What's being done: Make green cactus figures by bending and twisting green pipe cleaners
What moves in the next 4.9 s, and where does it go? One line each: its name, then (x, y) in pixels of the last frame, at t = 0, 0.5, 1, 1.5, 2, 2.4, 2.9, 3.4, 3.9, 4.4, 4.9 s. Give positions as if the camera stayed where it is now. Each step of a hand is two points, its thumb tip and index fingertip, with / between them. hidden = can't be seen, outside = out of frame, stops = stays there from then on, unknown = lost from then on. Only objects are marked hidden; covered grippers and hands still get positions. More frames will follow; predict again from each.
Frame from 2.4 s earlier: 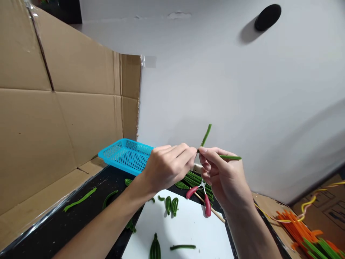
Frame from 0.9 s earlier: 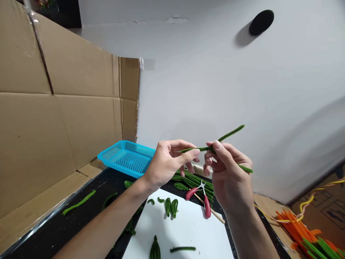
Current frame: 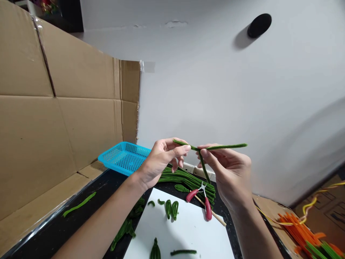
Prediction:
green pipe cleaner figure: (199, 150) (193, 152) (195, 160) (198, 163) (195, 162) (190, 155) (196, 156) (198, 161) (196, 160) (192, 154) (194, 150)
left hand: (195, 149)/(190, 150) (196, 142)/(195, 150) (203, 152)/(197, 163) (203, 163)/(202, 172) (193, 165)/(190, 174) (193, 148)/(191, 154) (194, 156)/(201, 148) (199, 159)/(205, 158) (203, 154)/(204, 156) (199, 146)/(196, 152) (194, 143)/(195, 147)
right hand: (200, 150)/(199, 146) (195, 154)/(192, 152) (192, 165)/(194, 168) (193, 164)/(197, 175) (194, 169)/(201, 179) (187, 158)/(193, 167) (200, 160)/(199, 164) (205, 157)/(200, 163) (200, 155)/(195, 157) (192, 155)/(185, 159) (196, 149)/(190, 148)

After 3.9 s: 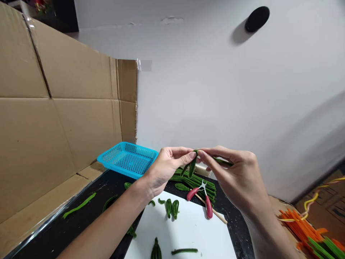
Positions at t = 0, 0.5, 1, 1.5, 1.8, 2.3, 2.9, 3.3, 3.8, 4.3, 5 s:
green pipe cleaner figure: (194, 158) (190, 152) (192, 148) (196, 149) (194, 152) (192, 150) (194, 152) (193, 150) stops
left hand: (201, 152)/(202, 154) (197, 144)/(194, 150) (192, 141)/(193, 145) (195, 144)/(195, 146) (196, 146)/(192, 152) (193, 144)/(183, 152) (197, 148)/(196, 149) (194, 152)/(196, 147) (194, 153)/(197, 143) (197, 157)/(199, 144) (195, 152)/(195, 140)
right hand: (199, 153)/(193, 155) (190, 153)/(183, 157) (194, 147)/(188, 146) (200, 147)/(198, 150) (192, 154)/(193, 151) (192, 154)/(191, 149) (193, 156)/(190, 158) (198, 154)/(192, 159) (202, 154)/(195, 160) (200, 153)/(197, 156) (197, 153)/(193, 153)

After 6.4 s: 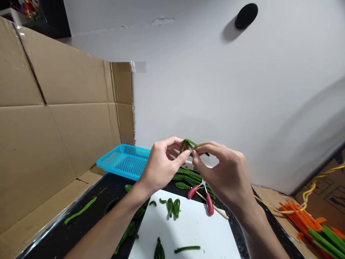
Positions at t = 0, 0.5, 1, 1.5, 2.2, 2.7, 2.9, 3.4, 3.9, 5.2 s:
green pipe cleaner figure: (189, 145) (187, 141) (185, 142) (184, 142) (189, 147) (190, 145) (188, 145) (191, 151) (191, 142) (194, 151)
left hand: (194, 153)/(193, 150) (191, 144)/(190, 148) (193, 145)/(191, 148) (193, 147)/(186, 143) (197, 150)/(190, 148) (201, 157)/(191, 147) (199, 155)/(190, 148) (205, 163)/(194, 158) (199, 158)/(194, 153) (214, 163)/(215, 166)
right hand: (196, 153)/(194, 158) (196, 148)/(191, 146) (198, 149)/(191, 149) (196, 151)/(190, 152) (192, 153)/(198, 160) (197, 148)/(199, 150) (197, 147)/(200, 149) (194, 148)/(196, 149) (197, 146)/(200, 150) (198, 146)/(198, 152)

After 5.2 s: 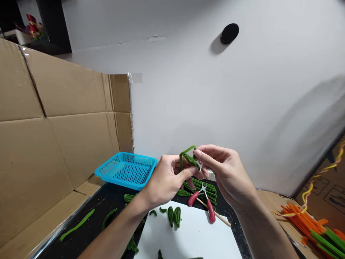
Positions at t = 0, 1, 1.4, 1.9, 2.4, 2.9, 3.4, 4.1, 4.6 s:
green pipe cleaner figure: (189, 157) (186, 159) (181, 155) (187, 151) (188, 151) (188, 152) (187, 155) (190, 162) (188, 159)
left hand: (208, 168)/(210, 171) (193, 164)/(194, 151) (185, 151)/(185, 147) (189, 154)/(185, 145) (188, 155)/(189, 144) (190, 156)/(190, 148) (185, 158)/(187, 152) (196, 158)/(187, 160) (193, 154)/(188, 153)
right hand: (192, 152)/(193, 157) (190, 160)/(194, 164) (184, 169)/(186, 152) (197, 160)/(195, 154) (199, 154)/(201, 150) (190, 155)/(193, 146) (190, 153)/(189, 150) (196, 153)/(193, 153) (201, 146)/(199, 144)

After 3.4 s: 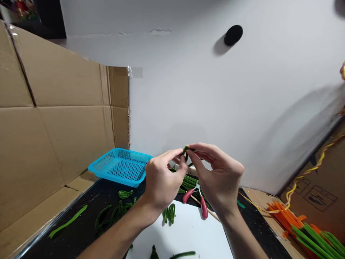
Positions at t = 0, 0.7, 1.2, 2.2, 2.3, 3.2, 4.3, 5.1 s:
green pipe cleaner figure: (187, 153) (190, 160) (188, 157) (186, 154) (185, 154) (189, 166) (183, 156) (186, 156)
left hand: (184, 156)/(186, 151) (196, 156)/(186, 158) (193, 153)/(187, 151) (188, 150)/(187, 148) (187, 150)/(186, 148) (196, 160)/(192, 157) (189, 155)/(192, 153) (189, 157)/(196, 155)
right hand: (190, 151)/(189, 148) (196, 151)/(193, 151) (202, 145)/(199, 143) (192, 148)/(188, 144) (192, 148)/(188, 145) (196, 159)/(194, 164) (192, 155)/(188, 154) (194, 161)/(193, 158)

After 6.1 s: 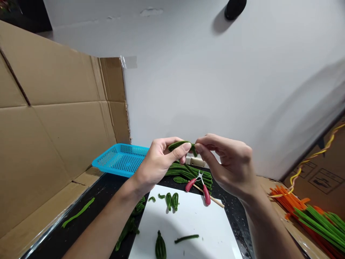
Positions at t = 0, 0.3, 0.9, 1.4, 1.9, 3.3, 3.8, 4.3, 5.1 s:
green pipe cleaner figure: (183, 146) (184, 148) (185, 143) (185, 141) (189, 141) (180, 138) (191, 143) (192, 143) (180, 138)
left hand: (195, 145)/(190, 160) (195, 147)/(199, 152) (195, 144)/(201, 142) (193, 142)/(196, 135) (189, 141)/(195, 134) (186, 134)/(185, 131) (192, 139)/(192, 138) (192, 143)/(195, 141) (179, 135)/(179, 134)
right hand: (197, 146)/(197, 157) (190, 149)/(198, 160) (199, 140)/(195, 139) (195, 142)/(193, 138) (196, 140)/(194, 143) (202, 135)/(204, 124) (207, 133)/(210, 128) (200, 135)/(198, 132) (186, 146)/(188, 160)

